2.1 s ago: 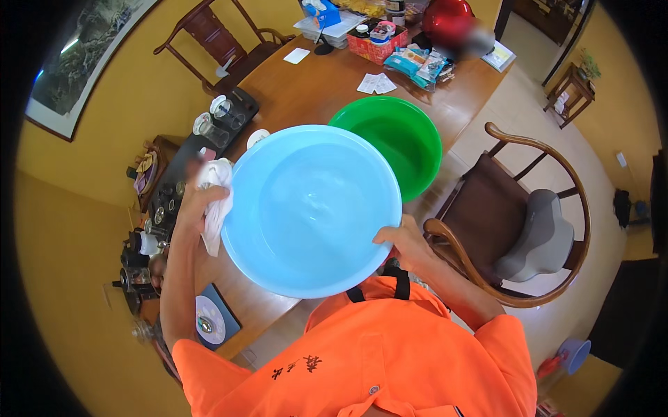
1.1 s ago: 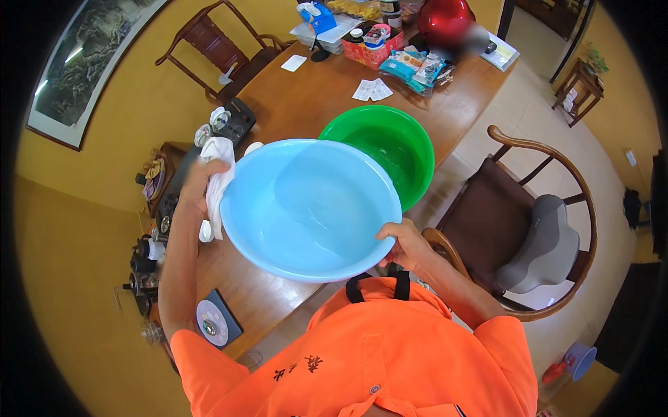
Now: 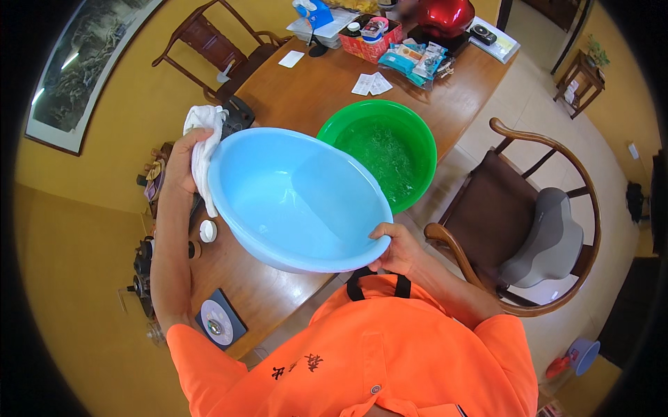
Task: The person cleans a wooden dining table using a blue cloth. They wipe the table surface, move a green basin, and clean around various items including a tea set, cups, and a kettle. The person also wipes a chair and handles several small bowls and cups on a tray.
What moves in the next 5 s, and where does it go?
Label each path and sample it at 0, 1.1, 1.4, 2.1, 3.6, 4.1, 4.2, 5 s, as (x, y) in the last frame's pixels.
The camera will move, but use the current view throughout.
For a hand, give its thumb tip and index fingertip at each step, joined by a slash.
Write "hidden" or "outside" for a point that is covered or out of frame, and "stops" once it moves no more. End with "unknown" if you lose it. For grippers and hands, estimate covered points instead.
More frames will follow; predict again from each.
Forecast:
light blue plastic basin: (300, 200) (335, 155) (362, 149) (361, 140) (610, 341) hidden hidden (597, 379)
white cloth: (206, 148) (265, 74) (309, 54) (214, 115) (598, 364) hidden hidden (590, 383)
left hand: (207, 130)/(218, 123) (280, 41)/(285, 49) (330, 20)/(332, 34) (203, 89)/(215, 95) (606, 328)/(615, 329) (605, 361)/(615, 355) (597, 368)/(606, 369) (607, 364)/(607, 362)
right hand: (371, 232)/(358, 230) (371, 226)/(341, 217) (374, 224)/(342, 212) (396, 216)/(394, 203) (558, 359)/(562, 350) (564, 391)/(570, 380) (566, 395)/(570, 384) (569, 389)/(566, 386)

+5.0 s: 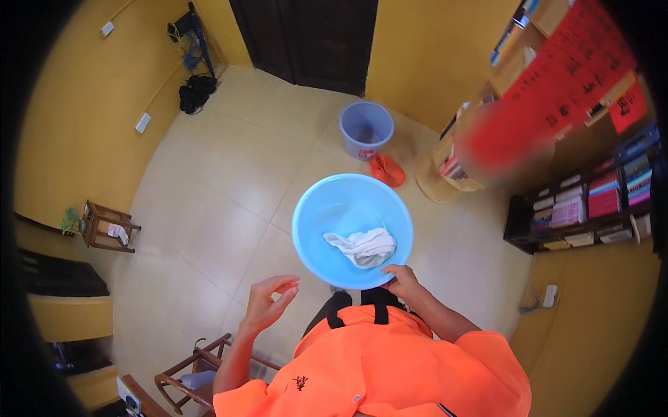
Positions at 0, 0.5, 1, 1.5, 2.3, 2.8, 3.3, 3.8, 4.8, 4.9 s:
light blue plastic basin: (353, 230) (375, 141) (372, 122) (362, 130) stops
white cloth: (362, 247) (383, 146) (377, 125) (369, 135) hidden hidden hidden hidden hidden hidden
left hand: (295, 289)/(295, 279) (339, 235)/(339, 234) (364, 217)/(363, 222) (384, 243)/(382, 244) (349, 389)/(344, 384) outside outside outside outside outside
right hand: (383, 269)/(383, 260) (389, 169)/(393, 167) (384, 143)/(387, 144) (363, 185)/(363, 187) (312, 346)/(313, 343) outside outside outside outside outside

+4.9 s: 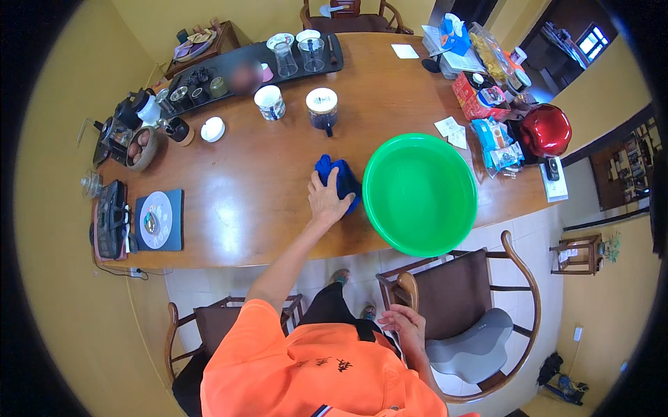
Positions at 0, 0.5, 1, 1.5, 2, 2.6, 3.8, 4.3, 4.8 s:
dark blue cloth: (338, 182) (330, 208) (333, 194) (329, 196) (317, 217) (422, 375) outside (487, 408) (477, 283)
green plastic basin: (420, 195) (420, 195) (420, 195) (420, 195) (420, 195) (420, 195) (420, 195) (420, 195) (407, 185)
left hand: (350, 198)/(335, 168) (320, 232)/(328, 208) (325, 220)/(333, 196) (321, 219)/(329, 197) (307, 222)/(314, 201) (399, 366)/(426, 340) outside (458, 353)/(464, 346) (351, 177)/(349, 163)
right hand: (395, 314)/(391, 307) (388, 310)/(384, 303) (382, 311)/(379, 305) (386, 326)/(383, 319) (407, 356)/(404, 348) (446, 388)/(438, 358) outside (489, 414)/(490, 394) (488, 286)/(474, 265)

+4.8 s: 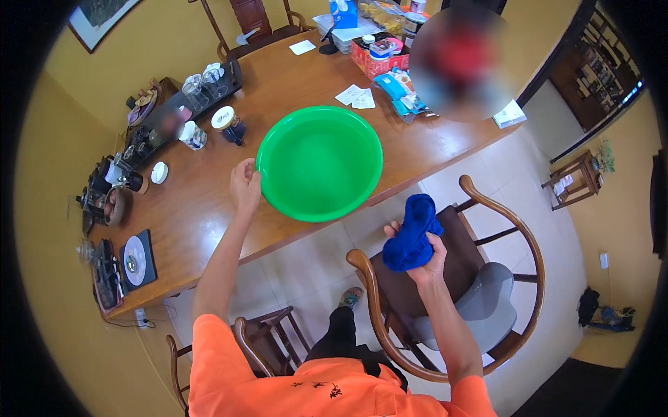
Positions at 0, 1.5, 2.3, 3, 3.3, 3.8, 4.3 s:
dark blue cloth: (413, 235) (488, 391) (535, 378) (601, 251) (595, 204) (568, 123) (522, 56)
left hand: (255, 173)/(251, 161) (478, 402)/(489, 375) (541, 368)/(538, 367) (603, 249)/(601, 248) (601, 206)/(596, 199) (576, 126)/(570, 121) (525, 55)/(517, 50)
right hand: (428, 235)/(407, 216) (485, 400)/(493, 382) (536, 385)/(539, 376) (596, 265)/(600, 253) (598, 214)/(592, 200) (574, 120)/(562, 124) (532, 62)/(529, 61)

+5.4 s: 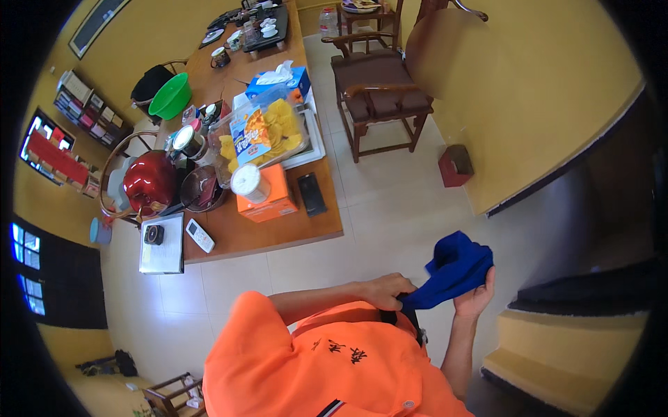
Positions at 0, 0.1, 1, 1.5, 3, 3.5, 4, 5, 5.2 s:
dark blue cloth: (454, 271) (473, 252) (419, 116) (365, 127) (374, 123) (385, 137) (391, 131) (365, 53) (354, 57)
high-backed wooden armchair: (388, 81) (388, 81) (388, 81) (388, 81) (413, 67) (417, 69) (414, 63) (391, 40) (391, 40)
left hand: (398, 307)/(412, 304) (419, 289)/(434, 278) (410, 137)/(413, 134) (362, 124)/(363, 124) (361, 109)/(365, 117) (372, 123)/(374, 133) (373, 115)/(375, 125) (368, 45)/(369, 47) (359, 48)/(360, 53)
right hand: (490, 269)/(474, 252) (502, 246)/(485, 231) (432, 121)/(428, 120) (489, 17)/(488, 14) (485, 35)/(484, 33) (497, 38)/(493, 34) (496, 38)/(491, 32) (378, 56)/(370, 64) (363, 48)/(357, 56)

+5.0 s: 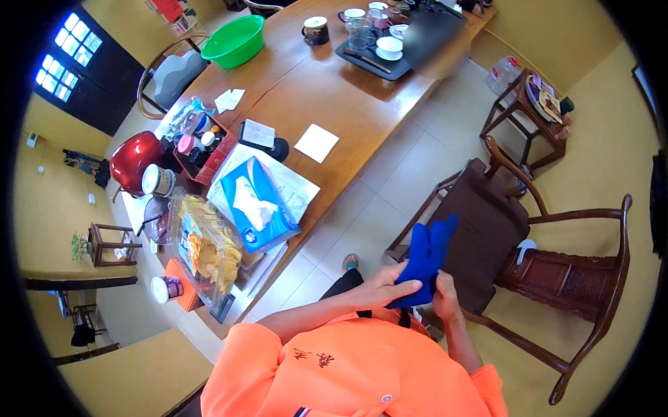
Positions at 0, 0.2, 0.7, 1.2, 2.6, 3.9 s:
dark blue cloth: (424, 261) (403, 254) (397, 199) (422, 176) (399, 137) (476, 35)
left hand: (418, 284)/(430, 270) (409, 269)/(415, 260) (364, 191)/(372, 186) (379, 204)/(389, 199) (404, 162)/(393, 170) (407, 23)/(397, 14)
right hand: (436, 276)/(421, 267) (434, 251)/(418, 246) (441, 190)/(430, 190) (474, 164)/(460, 153) (423, 117)/(414, 119) (552, 46)/(551, 39)

